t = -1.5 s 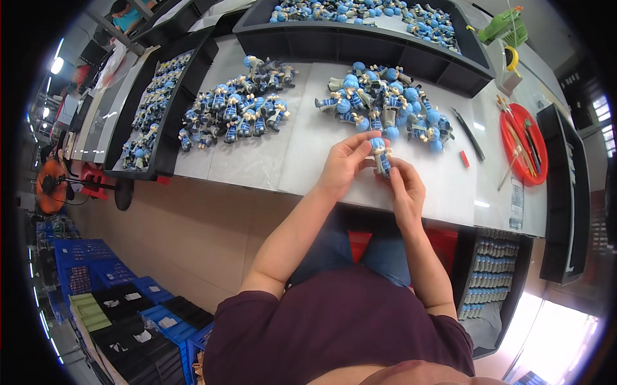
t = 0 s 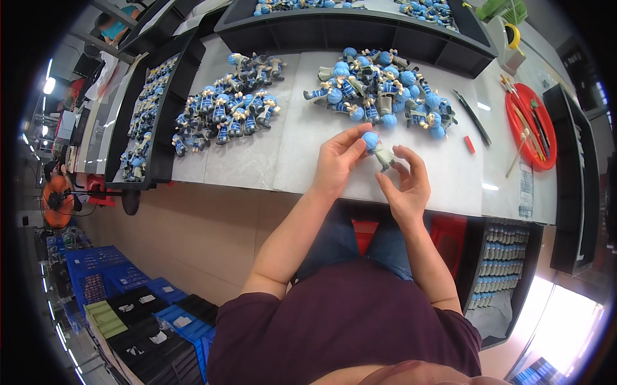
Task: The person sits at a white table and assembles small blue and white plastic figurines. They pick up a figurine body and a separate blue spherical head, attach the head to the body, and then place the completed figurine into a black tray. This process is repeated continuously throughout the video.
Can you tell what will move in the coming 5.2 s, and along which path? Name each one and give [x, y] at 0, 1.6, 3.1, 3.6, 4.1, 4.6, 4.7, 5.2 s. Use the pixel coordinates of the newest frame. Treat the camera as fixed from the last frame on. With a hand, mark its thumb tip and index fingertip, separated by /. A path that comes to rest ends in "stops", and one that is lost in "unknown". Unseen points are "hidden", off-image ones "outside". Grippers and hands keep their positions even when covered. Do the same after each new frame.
blue-haired figurine with grey cape: [379, 151] [500, 306] hidden hidden hidden hidden hidden hidden
blue-haired figurine with grey cape: hidden hidden [446, 112] [379, 147] [375, 148] stops
left hand: [364, 141]/[369, 126] [342, 134]/[348, 123] [374, 156]/[382, 148] [360, 138]/[371, 125] stops
right hand: [380, 176]/[401, 148] [497, 308]/[501, 309] [446, 111]/[445, 101] [398, 163]/[400, 152] [390, 163]/[389, 151] [386, 168]/[389, 153] stops

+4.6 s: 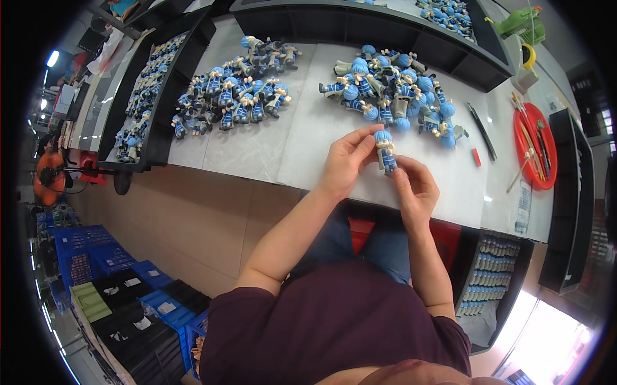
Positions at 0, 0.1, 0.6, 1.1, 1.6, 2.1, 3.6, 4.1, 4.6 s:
blue-haired figurine with grey cape: [386, 151] [385, 152] [383, 152] [384, 153] [387, 152] [386, 151] [498, 305] [488, 310] [481, 307]
left hand: [371, 136]/[383, 127] [372, 136]/[383, 127] [370, 135]/[381, 127] [370, 135]/[382, 129] [368, 136]/[382, 127] [373, 140]/[380, 128] [342, 128]/[349, 114] [336, 122]/[342, 109] [346, 129]/[351, 114]
right hand: [396, 172]/[400, 157] [395, 174]/[400, 158] [395, 173]/[397, 154] [397, 173]/[396, 156] [406, 167]/[399, 152] [391, 175]/[414, 151] [493, 307]/[498, 310] [484, 310]/[487, 313] [480, 309]/[484, 308]

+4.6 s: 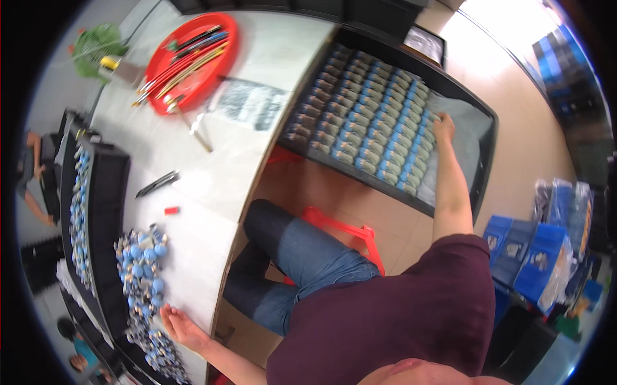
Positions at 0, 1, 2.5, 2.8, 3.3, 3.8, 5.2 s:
left hand: [171, 316]/[163, 306] [180, 300]/[173, 293] [168, 314]/[162, 299] stops
right hand: [438, 120]/[440, 114] [188, 186]/[175, 180] [186, 305]/[179, 298] [186, 307]/[179, 300] [188, 310]/[180, 302] [190, 309]/[182, 301] [186, 309]/[173, 293]

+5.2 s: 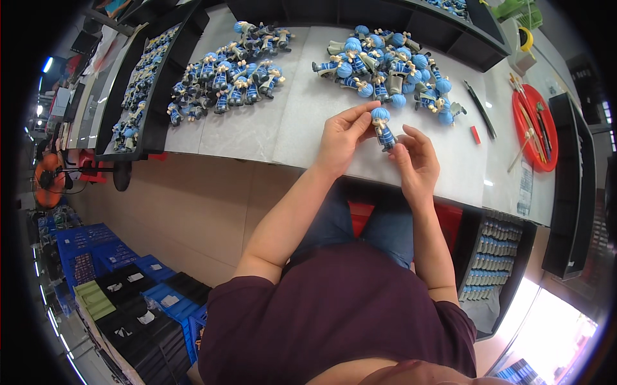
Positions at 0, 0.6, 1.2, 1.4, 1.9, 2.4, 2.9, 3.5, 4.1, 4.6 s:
blue-haired figurine with grey cape: [384, 128] [388, 126] [388, 128] [387, 131] [518, 213] [488, 296] hidden hidden hidden hidden
blue-haired figurine with grey cape: [451, 114] [451, 114] [451, 114] [451, 114] [451, 114] [451, 114] [451, 114] [451, 114] [417, 142] [385, 136]
left hand: [368, 113]/[379, 104] [373, 121]/[376, 105] [372, 123]/[379, 106] [372, 125]/[378, 110] [350, 117]/[359, 106] [342, 109]/[349, 97] [347, 115]/[351, 103] [376, 133]/[383, 123] [384, 131]/[393, 112] [375, 123]/[387, 109]
right hand: [395, 147]/[405, 127] [394, 147]/[414, 124] [397, 146]/[408, 125] [393, 147]/[403, 129] [512, 224]/[520, 222] [488, 297]/[490, 299] [490, 293]/[491, 295] [495, 162]/[500, 145] [428, 152]/[428, 132] [399, 146]/[392, 135]

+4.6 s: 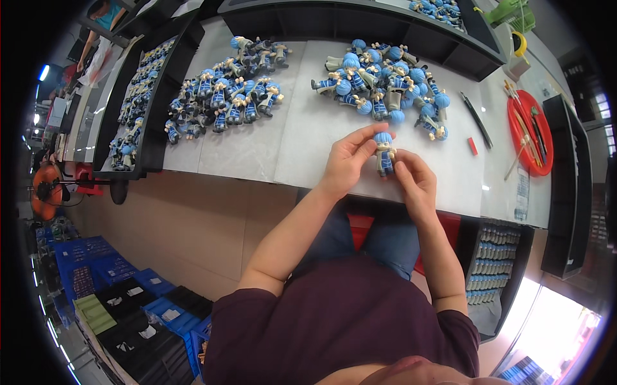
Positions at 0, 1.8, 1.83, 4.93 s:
left hand: [375, 141]/[386, 126] [372, 138]/[378, 128] [371, 138]/[377, 128] [384, 159]/[391, 150]
right hand: [399, 163]/[391, 152] [388, 174]/[406, 148] [389, 173]/[407, 148] [488, 158]/[497, 143]

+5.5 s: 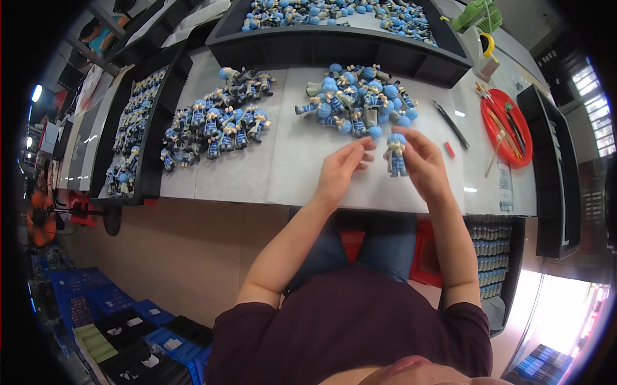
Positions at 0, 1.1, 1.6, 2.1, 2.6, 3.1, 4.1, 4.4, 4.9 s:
blue-haired figurine with grey cape: [396, 154] [365, 160] [366, 159] [368, 159] [373, 157] [372, 156] [496, 290] [448, 315] hidden
left hand: [363, 149]/[372, 142] [354, 145]/[364, 141] [352, 145]/[362, 140] [353, 146]/[362, 141] [362, 152]/[365, 139] [358, 154]/[363, 138] [336, 147]/[343, 139] [331, 143]/[337, 134] [336, 148]/[341, 139]
right hand: [404, 145]/[394, 129] [375, 179]/[381, 157] [377, 175]/[380, 157] [381, 174]/[382, 156] [381, 178]/[397, 152] [381, 174]/[394, 150] [494, 292]/[500, 291] [450, 318]/[453, 317] [443, 318]/[444, 316]

